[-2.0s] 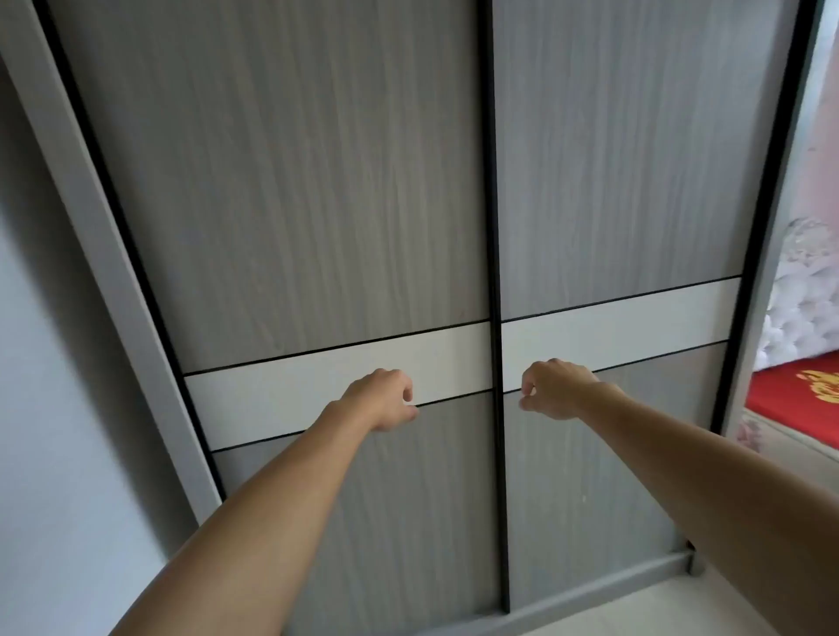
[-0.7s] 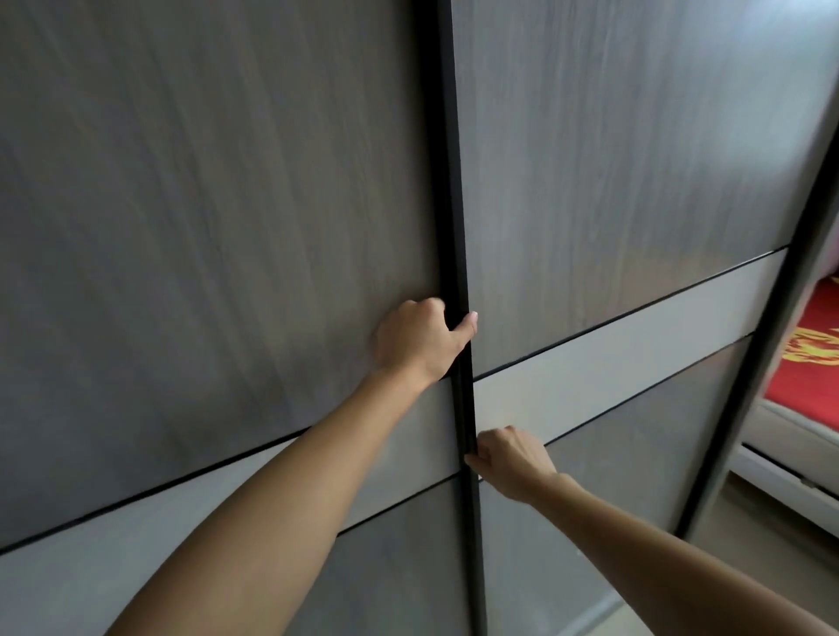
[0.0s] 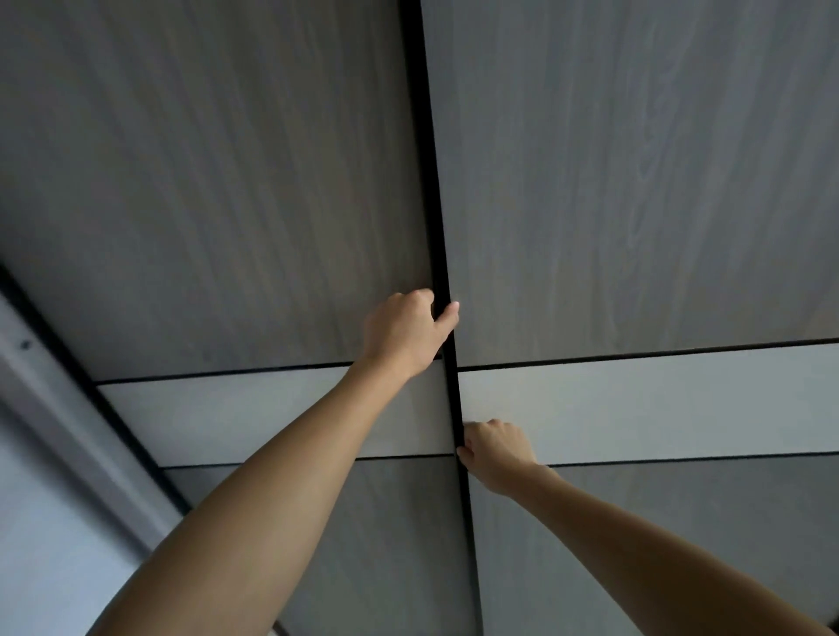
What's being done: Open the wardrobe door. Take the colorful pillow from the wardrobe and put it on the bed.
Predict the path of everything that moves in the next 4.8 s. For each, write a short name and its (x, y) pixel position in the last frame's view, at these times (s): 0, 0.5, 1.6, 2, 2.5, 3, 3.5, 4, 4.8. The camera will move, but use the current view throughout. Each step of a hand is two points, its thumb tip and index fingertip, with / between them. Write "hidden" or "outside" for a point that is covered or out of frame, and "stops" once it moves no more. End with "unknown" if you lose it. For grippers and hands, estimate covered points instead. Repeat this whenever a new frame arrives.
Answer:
gray sliding wardrobe door with white stripe: (649, 321) (432, 309) (181, 319) (178, 324) outside stops
colorful patterned pillow: hidden hidden hidden hidden hidden (703, 542) (703, 542) (703, 542) (633, 487)
left hand: (456, 299)/(420, 325) (284, 315)/(257, 344) (70, 371)/(47, 322) (64, 376)/(41, 326) (339, 451)/(339, 443) outside (807, 610)/(790, 604) (762, 596)/(749, 595) (641, 592)/(636, 591)
right hand: (462, 441)/(472, 443) (338, 454)/(340, 440) (200, 433)/(207, 420) (201, 441)/(205, 424) (466, 516)/(471, 490) outside outside outside (690, 549)/(684, 531)

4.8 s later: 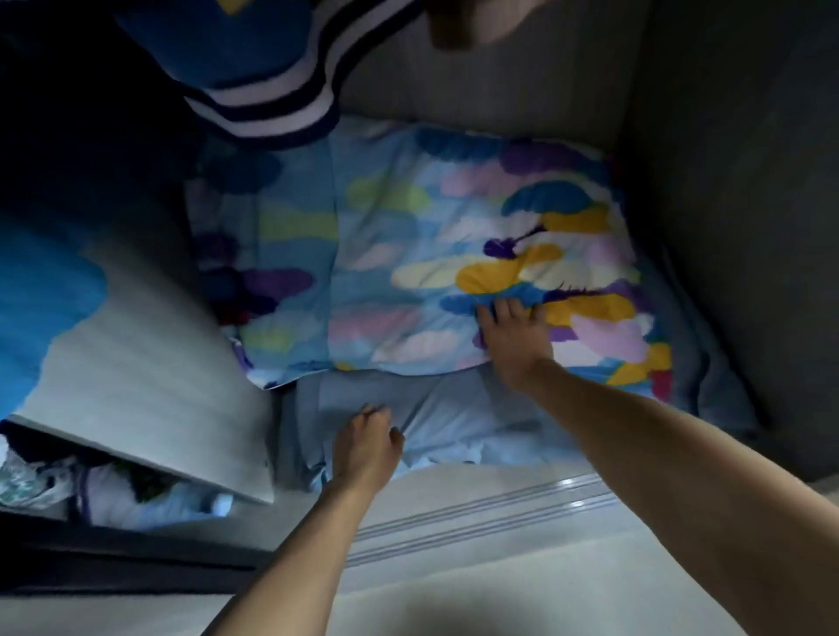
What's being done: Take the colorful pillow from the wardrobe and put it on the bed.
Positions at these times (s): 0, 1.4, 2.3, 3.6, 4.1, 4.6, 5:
colorful patterned pillow: (426, 256) (491, 426) hidden hidden hidden hidden hidden
left hand: (392, 430)/(386, 430) (318, 555)/(298, 465) unknown
right hand: (493, 331)/(488, 302) (725, 428)/(686, 358) unknown

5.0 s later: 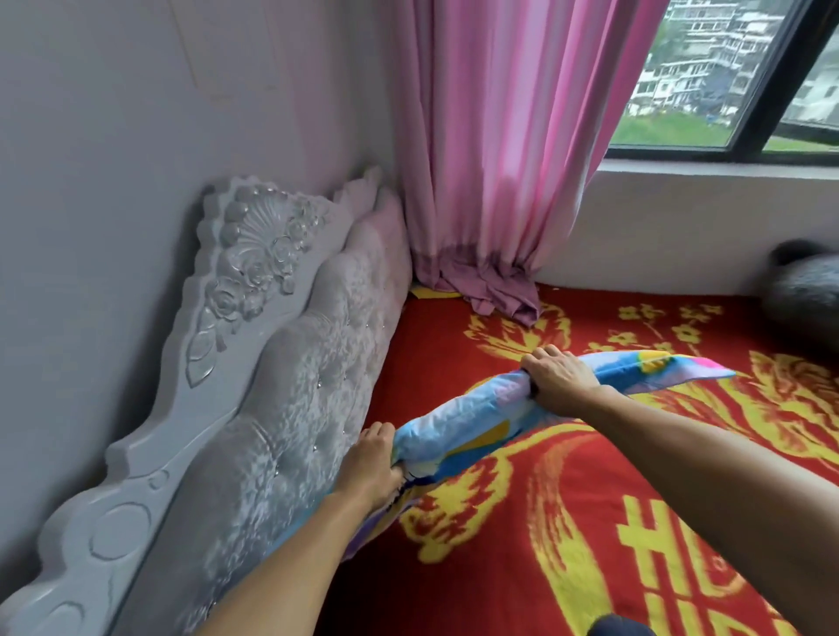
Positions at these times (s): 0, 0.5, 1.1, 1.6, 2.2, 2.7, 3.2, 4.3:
colorful patterned pillow: (469, 426) (453, 360) (481, 419) (485, 436) (482, 405) (460, 341) (460, 356) (461, 354)
left hand: (398, 461)/(393, 445) (406, 394)/(396, 382) (506, 461)/(487, 451) (441, 434)/(411, 412) (433, 430)/(415, 430) (419, 345)/(408, 346) (417, 359)/(396, 355) (389, 486)/(380, 481)
right hand: (533, 383)/(526, 367) (493, 320)/(485, 307) (552, 408)/(546, 396) (518, 436)/(553, 434) (510, 392)/(519, 370) (490, 318)/(500, 304) (483, 346)/(501, 334) (473, 460)/(472, 455)

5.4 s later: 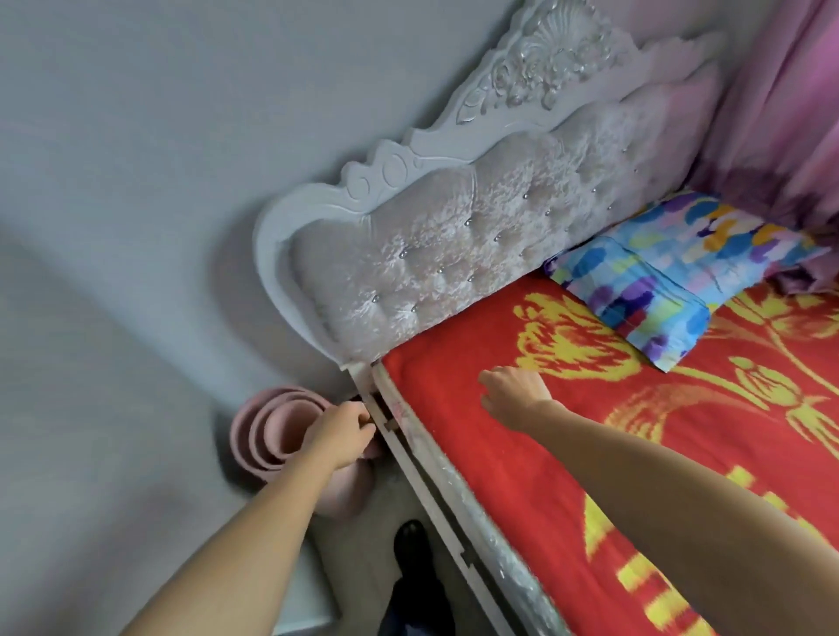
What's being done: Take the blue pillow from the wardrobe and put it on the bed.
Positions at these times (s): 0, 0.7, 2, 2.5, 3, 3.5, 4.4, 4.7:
left hand: (369, 426)/(368, 428) outside outside outside outside outside outside outside
right hand: (486, 388)/(492, 390) outside outside outside outside outside outside outside

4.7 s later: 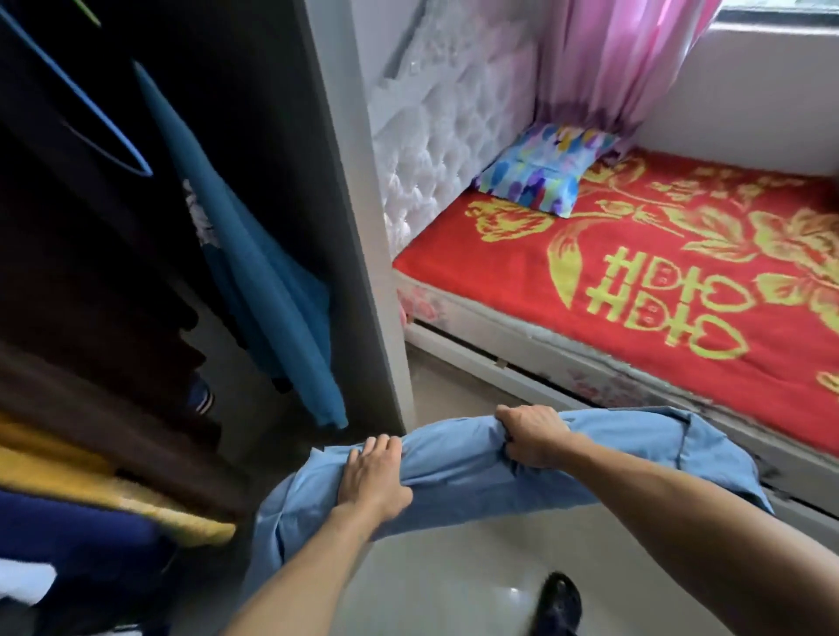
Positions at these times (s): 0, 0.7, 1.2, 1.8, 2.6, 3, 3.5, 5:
plain blue pillow: (478, 469) (592, 283) (564, 213) (504, 183) (501, 230) (504, 254) (488, 227) (483, 236)
left hand: (392, 480)/(399, 455) (545, 254)/(547, 243) (518, 183)/(523, 176) (474, 158)/(473, 152) (485, 215)/(480, 216) (485, 219)/(463, 217) (463, 194)/(453, 202) (454, 230)/(446, 231)
right hand: (508, 446)/(508, 428) (637, 252)/(633, 240) (601, 196)/(602, 183) (528, 151)/(524, 148) (550, 221)/(551, 215) (544, 232)/(562, 253) (522, 191)/(541, 201) (477, 235)/(488, 228)

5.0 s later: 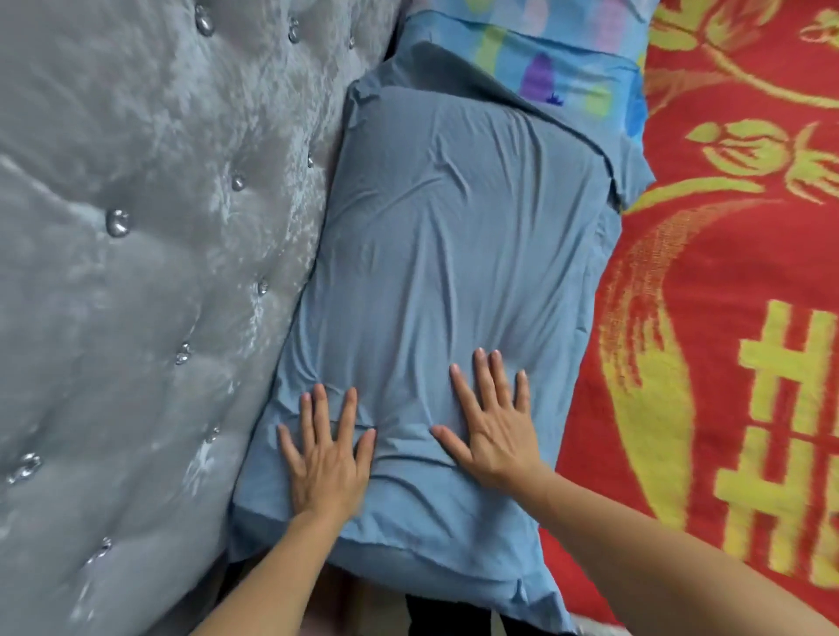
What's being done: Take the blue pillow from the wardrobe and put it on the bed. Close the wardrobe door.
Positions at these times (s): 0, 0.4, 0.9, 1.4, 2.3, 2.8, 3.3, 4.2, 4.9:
plain blue pillow: (439, 328) (436, 311) stops
left hand: (368, 428)/(346, 396) (350, 609)/(340, 557) outside outside unknown
right hand: (437, 426)/(457, 367) (483, 604)/(447, 544) outside outside unknown

